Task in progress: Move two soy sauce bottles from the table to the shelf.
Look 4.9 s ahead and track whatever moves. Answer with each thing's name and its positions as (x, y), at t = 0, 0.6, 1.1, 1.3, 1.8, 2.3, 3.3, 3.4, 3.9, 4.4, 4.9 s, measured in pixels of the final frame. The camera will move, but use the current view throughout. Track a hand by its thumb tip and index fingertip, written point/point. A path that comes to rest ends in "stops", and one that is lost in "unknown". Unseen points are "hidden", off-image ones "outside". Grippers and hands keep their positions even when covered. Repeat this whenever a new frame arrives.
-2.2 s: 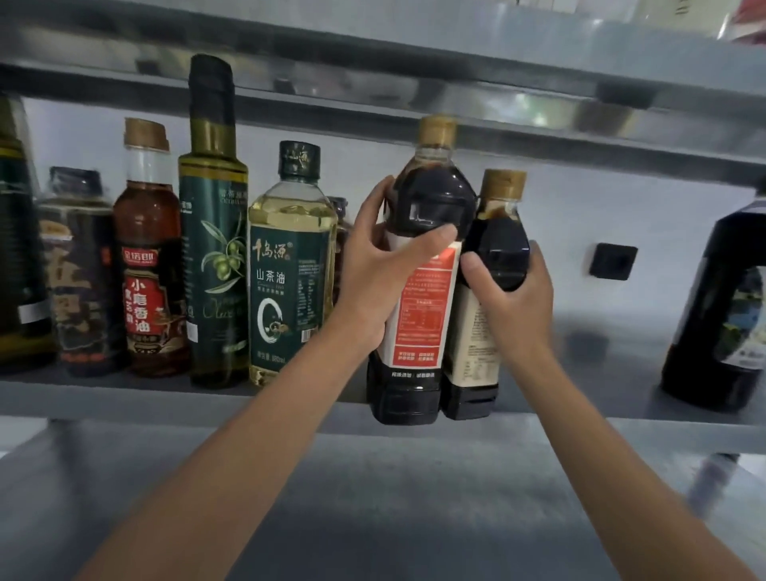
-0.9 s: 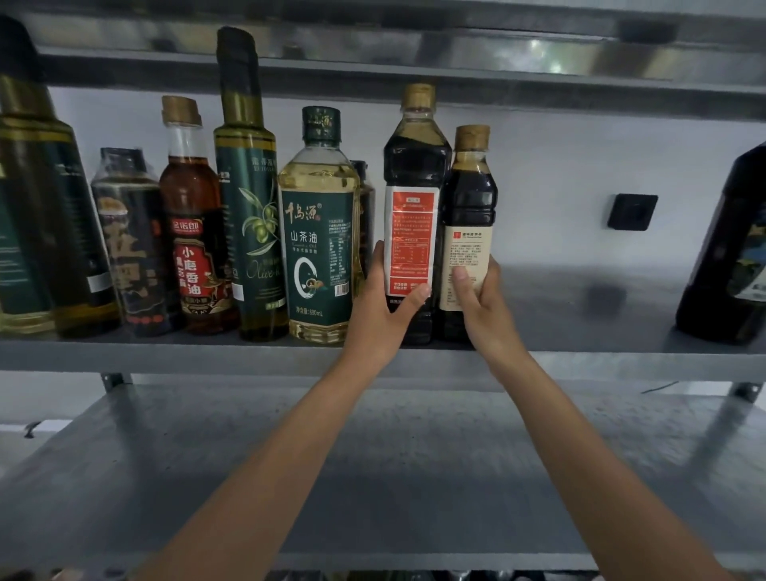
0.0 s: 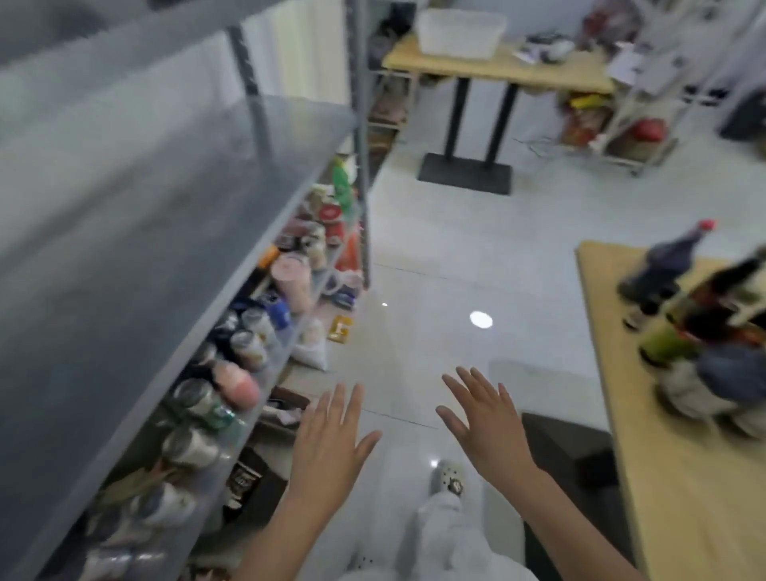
small soy sauce bottle with cream label: hidden outside outside outside outside outside outside outside (621, 365) (268, 83) outside
amber bottle with tan cap and red-black label: hidden outside outside outside outside outside outside outside outside (430, 19) outside
left hand: (376, 425)/(352, 405) (643, 530)/(632, 460) outside outside outside outside outside outside (652, 375)/(644, 305) (293, 68)/outside outside
right hand: (445, 403)/(442, 376) outside/(756, 565) outside outside outside outside outside outside outside (382, 15)/outside outside

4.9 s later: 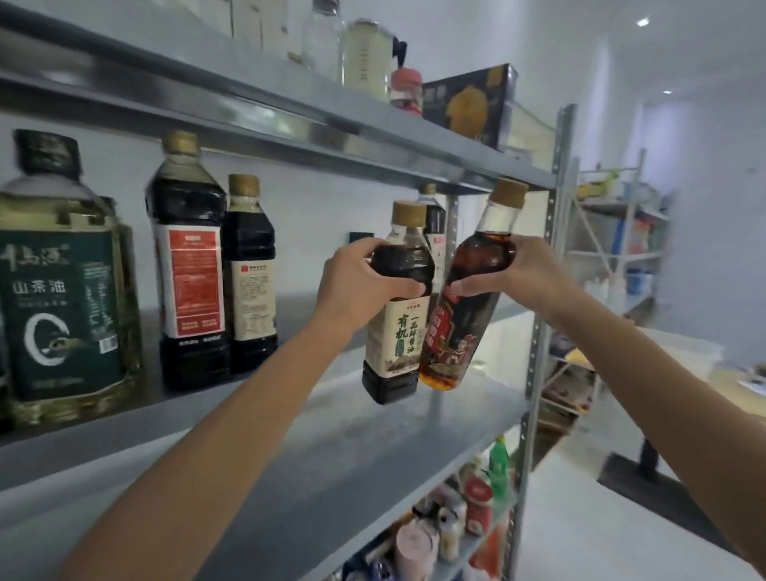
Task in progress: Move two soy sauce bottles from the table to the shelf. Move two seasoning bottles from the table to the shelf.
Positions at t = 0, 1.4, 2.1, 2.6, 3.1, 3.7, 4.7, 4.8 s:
small soy sauce bottle with cream label: (399, 304) (308, 269) (295, 267) (300, 289) stops
amber bottle with tan cap and red-black label: (472, 290) (343, 264) (332, 264) (335, 288) stops
left hand: (422, 292)/(399, 251) (327, 321)/(290, 311) (322, 321)/(280, 320) (310, 378)/(287, 379) outside outside unknown
right hand: (450, 291)/(462, 263) (345, 328)/(347, 294) (330, 326)/(337, 291) (336, 349)/(340, 313) outside unknown

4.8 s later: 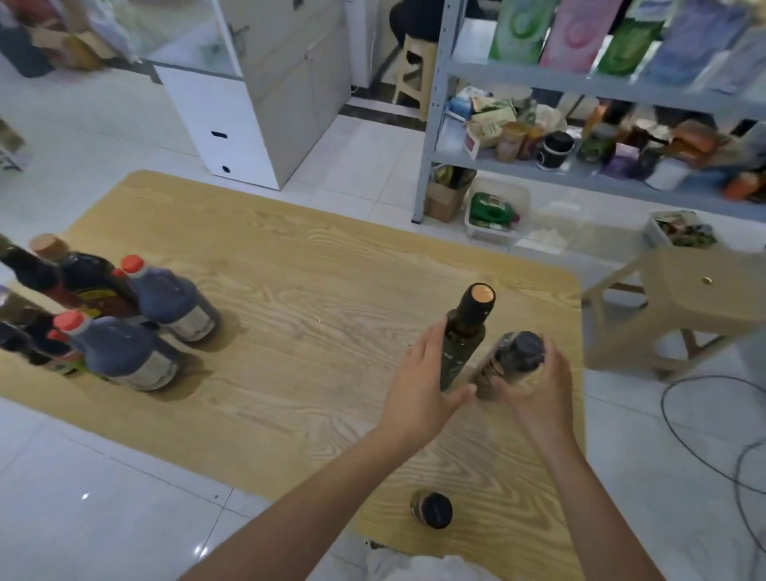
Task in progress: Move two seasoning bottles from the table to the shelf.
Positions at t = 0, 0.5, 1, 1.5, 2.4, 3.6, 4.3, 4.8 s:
tall green olive oil bottle: (461, 338) (454, 349) (369, 359) (231, 419) hidden hidden hidden hidden
dark gray bottle with orange lettering: (507, 364) (504, 358) (467, 373) (308, 418) hidden hidden hidden hidden
left hand: (476, 383)/(446, 316) (476, 367)/(452, 323) (383, 363)/(356, 343) (184, 440)/(163, 434) unknown
right hand: (490, 378)/(540, 336) (480, 374)/(507, 347) (447, 383)/(472, 350) (291, 431)/(303, 373) unknown

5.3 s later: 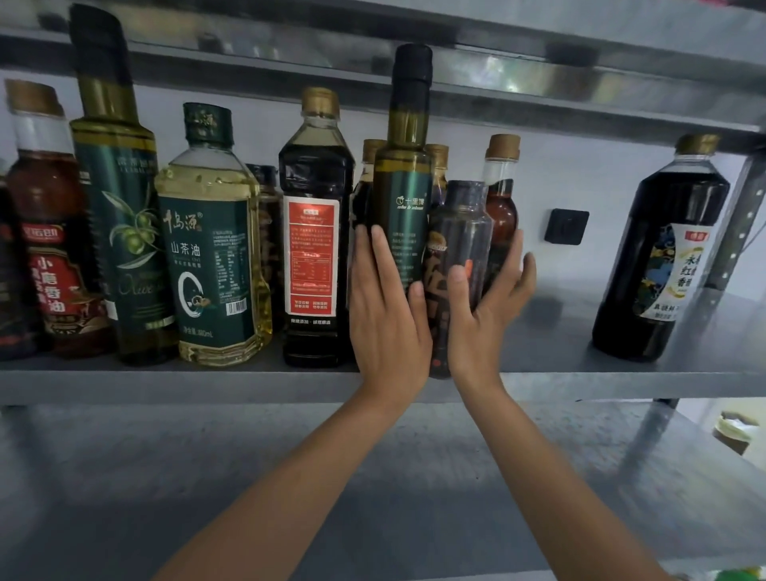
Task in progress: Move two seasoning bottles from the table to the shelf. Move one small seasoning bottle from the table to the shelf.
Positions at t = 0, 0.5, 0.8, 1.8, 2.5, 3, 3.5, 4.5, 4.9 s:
tall green olive oil bottle: (401, 210) (399, 209) (399, 213) (398, 229) stops
left hand: (411, 275)/(369, 231) (416, 279)/(376, 227) (414, 304)/(382, 243) (422, 486)/(396, 423) outside unknown
right hand: (459, 266)/(519, 233) (455, 260)/(509, 241) (444, 277)/(499, 251) (472, 453)/(482, 407) outside unknown

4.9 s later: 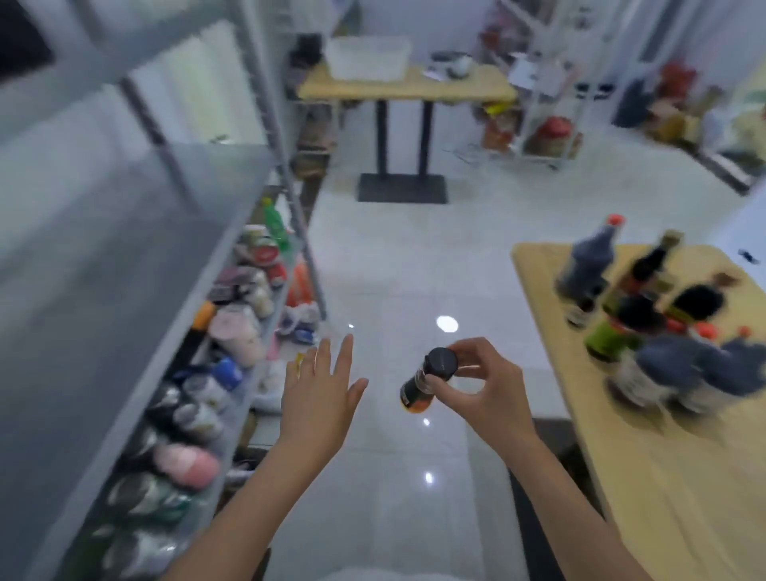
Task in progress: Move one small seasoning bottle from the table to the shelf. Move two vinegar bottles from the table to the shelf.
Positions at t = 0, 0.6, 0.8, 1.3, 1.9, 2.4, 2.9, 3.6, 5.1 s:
small seasoning bottle with black cap: (427, 380) (11, 244) outside outside outside outside outside hidden hidden
left hand: (358, 395)/(341, 350) outside outside outside outside outside outside (405, 333)/(391, 306) (647, 301)/(658, 283)
right hand: (424, 384)/(445, 359) outside outside outside outside outside outside (466, 347)/(487, 336) (669, 355)/(678, 356)

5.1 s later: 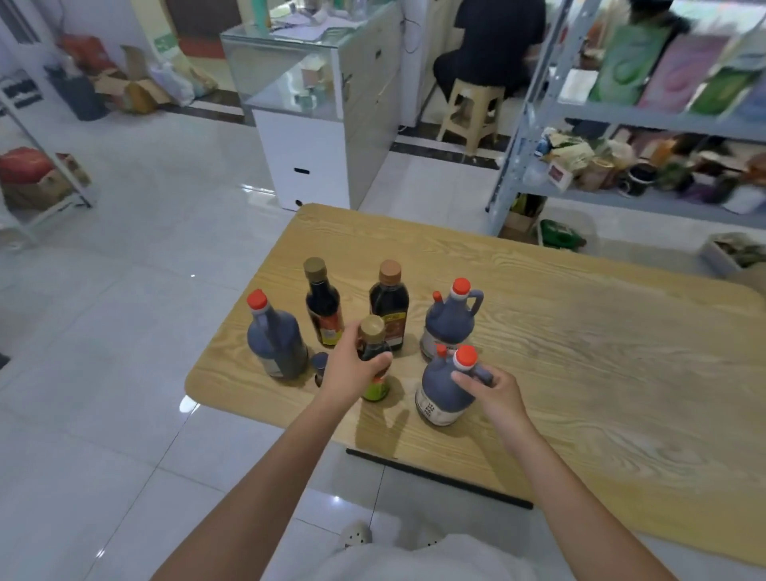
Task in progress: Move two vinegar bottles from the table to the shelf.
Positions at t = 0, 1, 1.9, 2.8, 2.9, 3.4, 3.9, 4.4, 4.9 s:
vinegar bottle with green label: (373, 359) (461, 359) (476, 463) hidden hidden hidden hidden hidden hidden
vinegar jug with red cap and white label: (448, 387) (584, 381) (588, 452) hidden hidden hidden hidden hidden hidden
left hand: (390, 353)/(370, 321) (455, 280)/(459, 289) (412, 328)/(424, 339) unknown
right hand: (452, 376)/(454, 368) (572, 330)/(583, 323) (523, 335)/(519, 334) unknown

